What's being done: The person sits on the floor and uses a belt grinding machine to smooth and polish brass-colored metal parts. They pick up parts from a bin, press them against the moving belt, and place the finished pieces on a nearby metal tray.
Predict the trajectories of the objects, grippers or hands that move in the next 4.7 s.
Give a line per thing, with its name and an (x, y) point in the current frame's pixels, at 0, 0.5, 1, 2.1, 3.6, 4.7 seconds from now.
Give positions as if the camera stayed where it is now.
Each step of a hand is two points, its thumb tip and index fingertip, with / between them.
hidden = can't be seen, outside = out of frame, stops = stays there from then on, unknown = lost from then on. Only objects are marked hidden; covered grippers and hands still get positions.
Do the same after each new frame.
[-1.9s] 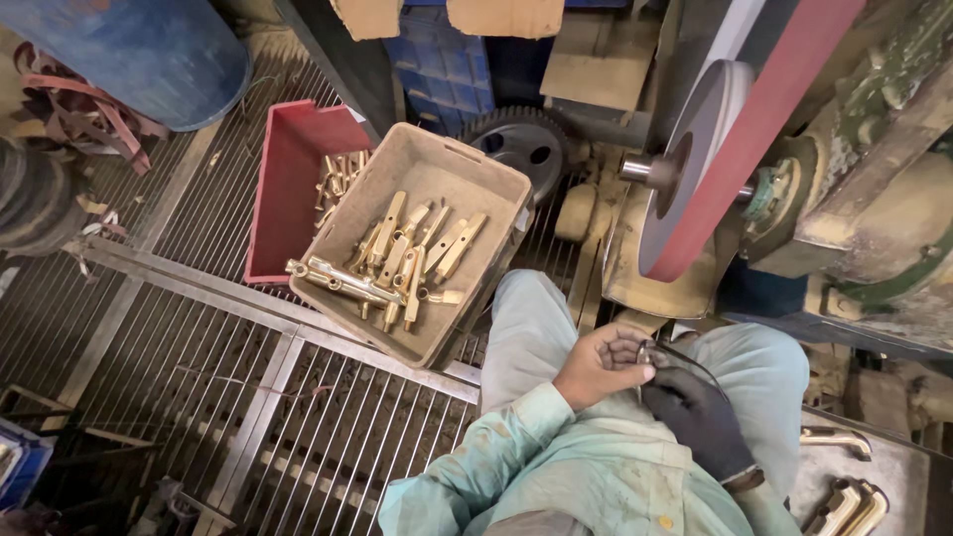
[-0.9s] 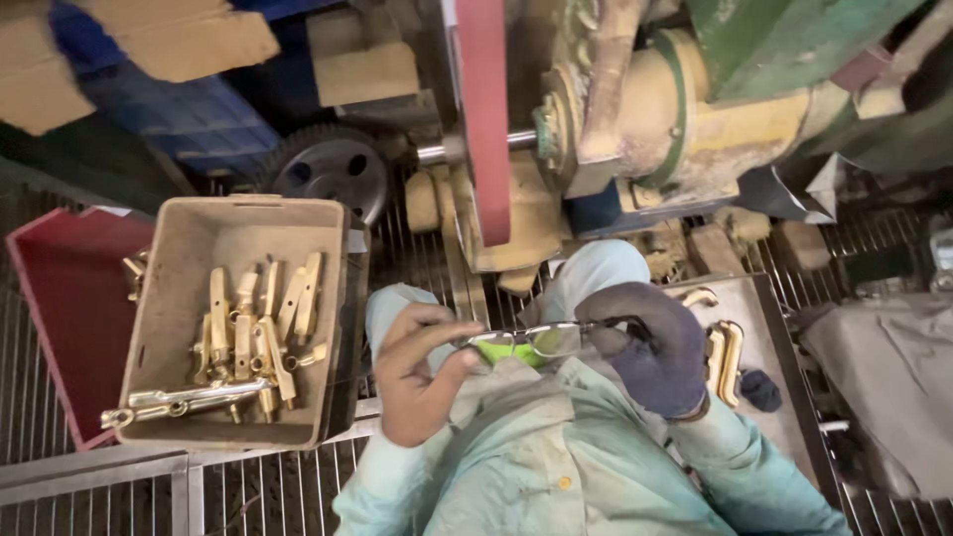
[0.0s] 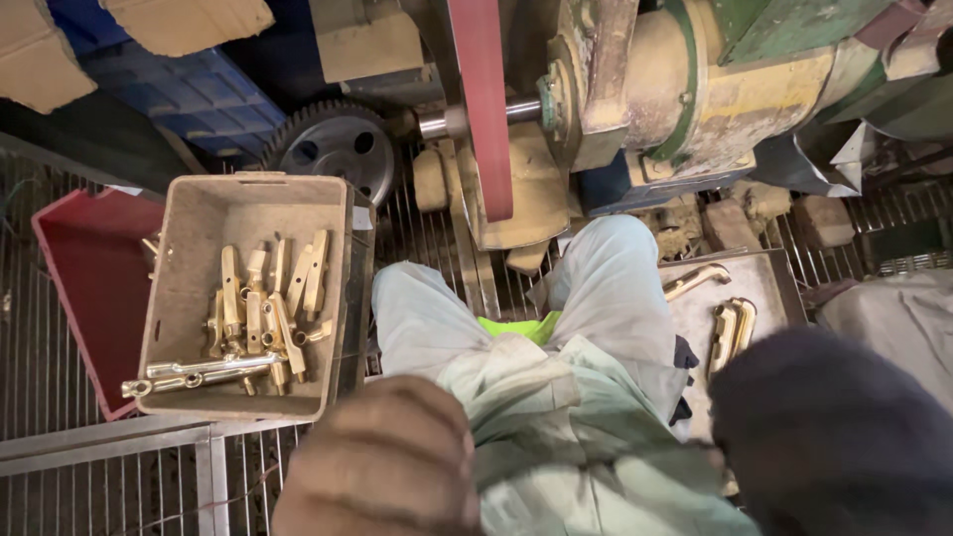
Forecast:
black-framed eyeglasses: (588, 465) (548, 345) (541, 346) hidden hidden hidden
dark cloth pad: (682, 365) (682, 365) (682, 365) (682, 365) (682, 365) (522, 278)
left hand: outside (486, 364)/(475, 348) (482, 367)/(474, 352) outside/(427, 526) (460, 347)/(453, 311) (515, 299)/(512, 278)
right hand: (700, 413)/(692, 404) (621, 351)/(637, 330) (609, 353)/(619, 321) (668, 365)/(678, 339) (706, 277)/(710, 266) (528, 312)/(541, 253)

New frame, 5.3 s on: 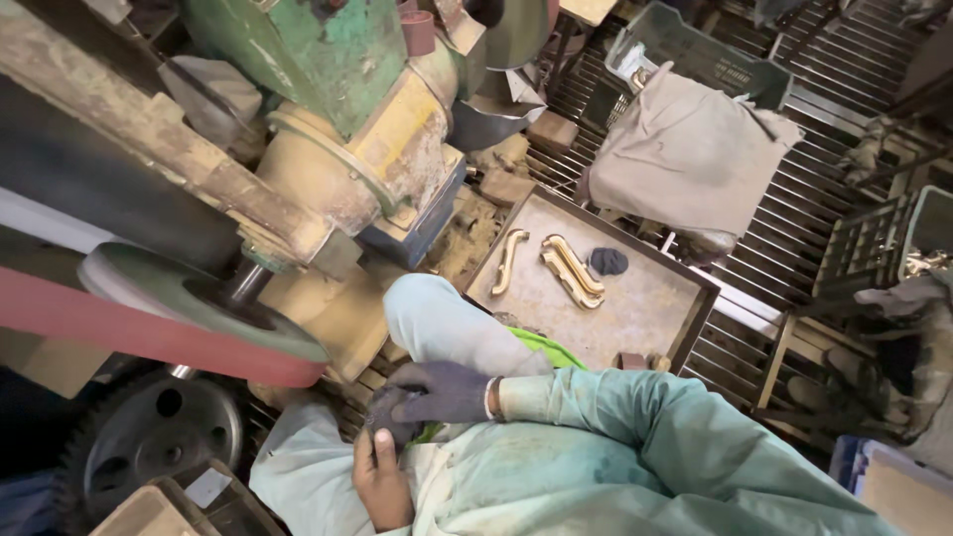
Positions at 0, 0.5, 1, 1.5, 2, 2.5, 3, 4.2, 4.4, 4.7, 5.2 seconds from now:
dark cloth pad: (390, 414) (392, 413) (395, 402) (387, 404) (349, 434) (339, 454) outside hidden hidden hidden outside
left hand: (384, 434)/(384, 415) (377, 435)/(377, 417) (408, 406)/(384, 379) (402, 415)/(360, 373) (353, 430)/(314, 403) (348, 446)/(318, 429) (295, 531)/(265, 530) outside outside outside outside
right hand: (401, 417)/(393, 386) (402, 422)/(389, 397) (392, 411)/(393, 396) (385, 393)/(379, 399) (383, 385)/(372, 394) (385, 385)/(378, 398) (386, 421)/(370, 421) (394, 455)/(390, 446) (389, 455)/(390, 432) (377, 460)/(377, 437) (370, 447)/(365, 434)

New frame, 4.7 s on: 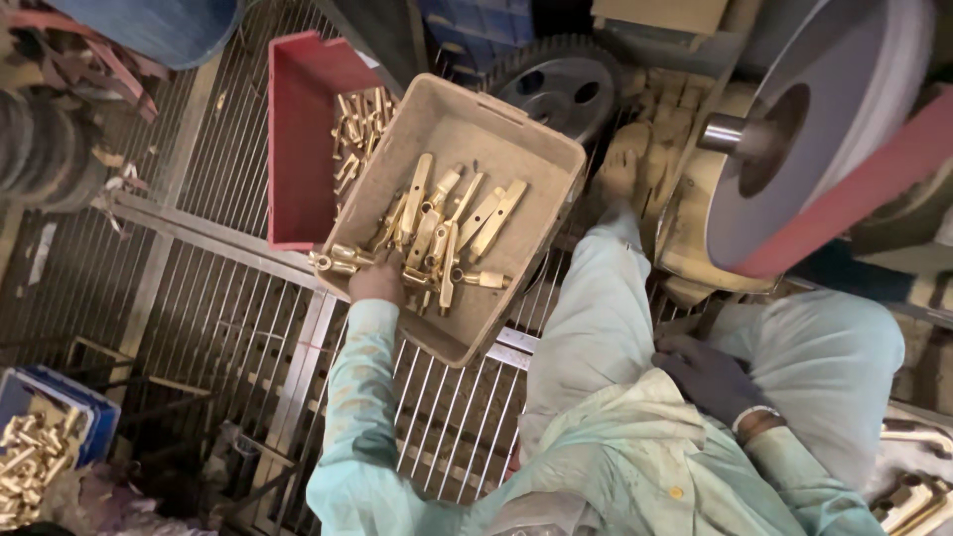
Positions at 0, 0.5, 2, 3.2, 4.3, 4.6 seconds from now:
dark cloth pad: hidden (514, 298) (668, 348) (694, 335) (734, 310) (732, 309)
long brass faucet spout: (380, 266) (542, 281) (800, 364) (809, 338) (863, 304) (853, 297)
left hand: (396, 277)/(396, 258) (528, 291)/(532, 265) (682, 339)/(685, 320) (715, 315)/(715, 301) (758, 303)/(758, 283) (748, 292)/(750, 277)
right hand: (659, 358)/(663, 344) (693, 358)/(688, 344) (749, 412)/(733, 407) (781, 372)/(775, 342) (818, 343)/(826, 316) (817, 333)/(818, 309)

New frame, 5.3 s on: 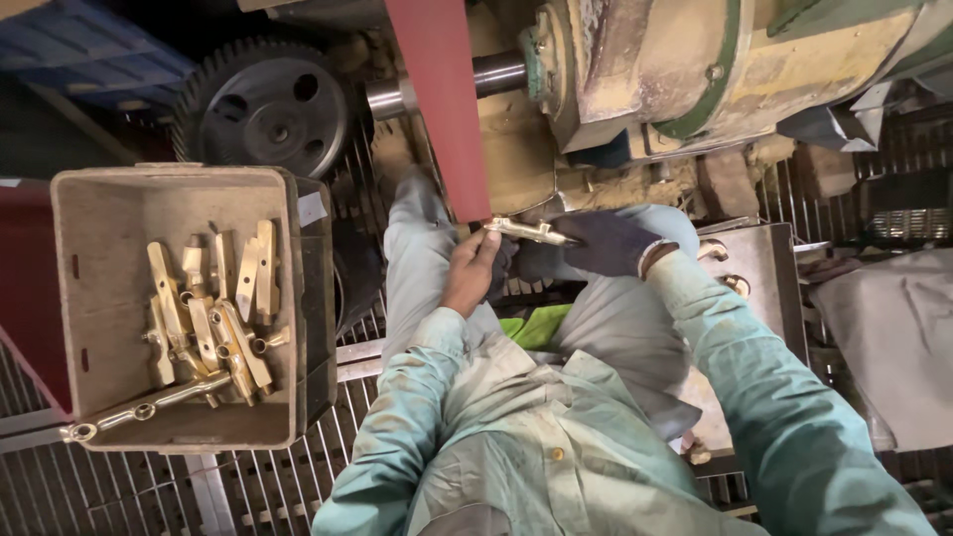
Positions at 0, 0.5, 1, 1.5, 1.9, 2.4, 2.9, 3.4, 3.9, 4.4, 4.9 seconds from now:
dark cloth pad: (500, 264) (503, 263) (510, 263) (508, 266) (493, 317) (488, 302) (482, 287) (489, 275) (505, 270) (488, 303) (479, 324)
long brass faucet spout: (535, 232) (535, 235) (519, 229) (525, 240) (532, 305) (514, 285) (498, 276) (497, 253) (516, 258) (533, 304) (554, 332)
left hand: (494, 234)/(499, 230) (492, 226)/(506, 230) (495, 225)/(510, 230) (505, 231)/(514, 240) (514, 302)/(531, 279) (498, 262)/(506, 240) (486, 237)/(507, 234) (488, 234)/(507, 233) (490, 229)/(508, 229) (489, 270)/(504, 259) (476, 282)/(494, 279)
right hand: (566, 254)/(557, 233) (558, 264)/(558, 246) (504, 261)/(535, 262) (547, 289)/(543, 266) (540, 363)/(533, 342) (518, 344)/(512, 290) (487, 336)/(505, 266) (485, 290)/(486, 280) (501, 250)/(504, 269) (553, 352)/(532, 330) (602, 360)/(557, 329)

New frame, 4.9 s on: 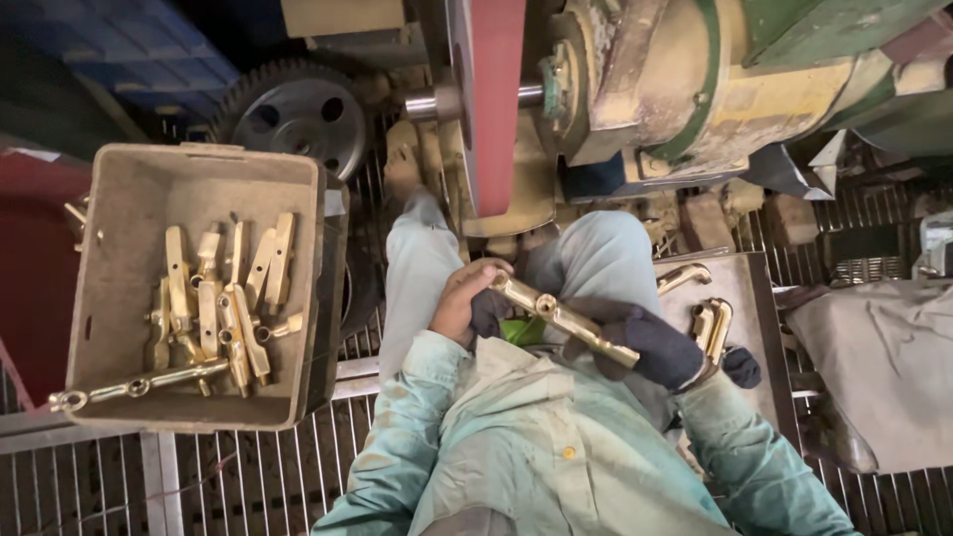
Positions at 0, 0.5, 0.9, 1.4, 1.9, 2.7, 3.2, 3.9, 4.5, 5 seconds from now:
dark cloth pad: (490, 311) (488, 314) (494, 321) (501, 331) (390, 308) (468, 283) (485, 272) (496, 269) (498, 266) (490, 268)
long brass faucet spout: (563, 316) (559, 283) (565, 271) (562, 264) (567, 265) (534, 277) (534, 276) (528, 255) (520, 247) (504, 239)
left hand: (491, 269)/(506, 270) (480, 265)/(495, 279) (491, 280)/(501, 289) (498, 288)/(518, 296) (418, 303)/(403, 283) (454, 242)/(474, 239) (478, 237)/(488, 241) (487, 234)/(494, 227) (483, 232)/(491, 226) (475, 238)/(483, 241)
right hand: (610, 334)/(566, 314) (615, 293)/(604, 264) (621, 250)/(612, 224) (605, 231)/(594, 211) (621, 241)/(612, 220) (582, 308)/(582, 285) (554, 309)/(561, 289) (531, 270)/(544, 263) (519, 245)/(531, 248) (499, 222)/(508, 227)

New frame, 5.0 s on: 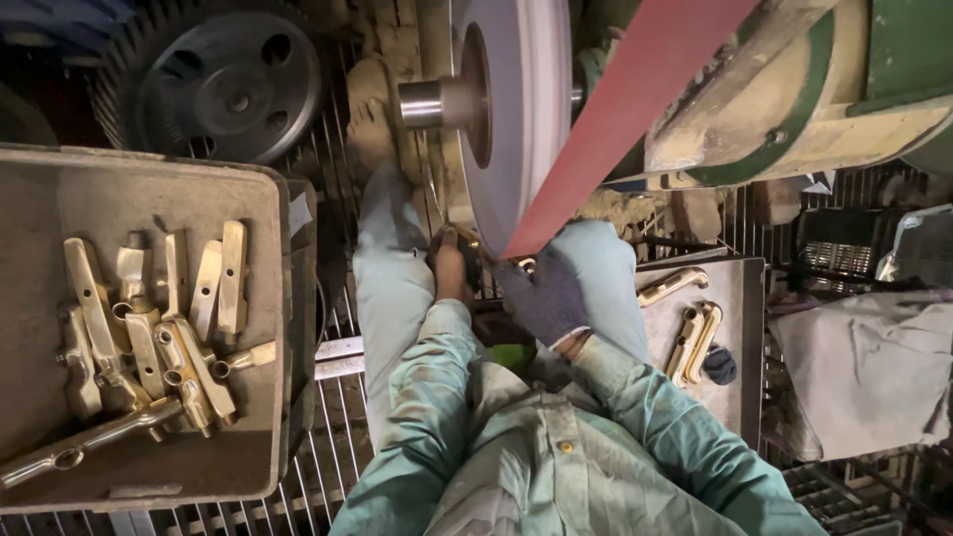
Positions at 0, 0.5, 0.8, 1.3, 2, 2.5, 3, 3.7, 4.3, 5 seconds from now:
dark cloth pad: (469, 264) (458, 261) (454, 260) (462, 260) (467, 301) (460, 389) (456, 388) (450, 341) (477, 277) (483, 275)
long brass faucet spout: (493, 250) (481, 250) (478, 247) (494, 252) (521, 319) (537, 386) (536, 387) (533, 364) (526, 285) (519, 268)
left hand: (452, 228)/(462, 231) (443, 229)/(455, 234) (440, 230)/(452, 237) (449, 219)/(458, 222) (454, 272)/(464, 258) (429, 360)/(454, 324) (442, 348)/(454, 332) (425, 310)/(463, 298) (464, 250)/(473, 243) (463, 242)/(475, 230)
right hand: (502, 264)/(510, 263) (496, 263)/(503, 283) (490, 263)/(500, 276) (513, 279)/(518, 274) (557, 391)/(562, 358) (584, 427)/(585, 395) (581, 429)/(584, 394) (576, 430)/(575, 389) (548, 339)/(557, 314) (534, 295)/(544, 281)

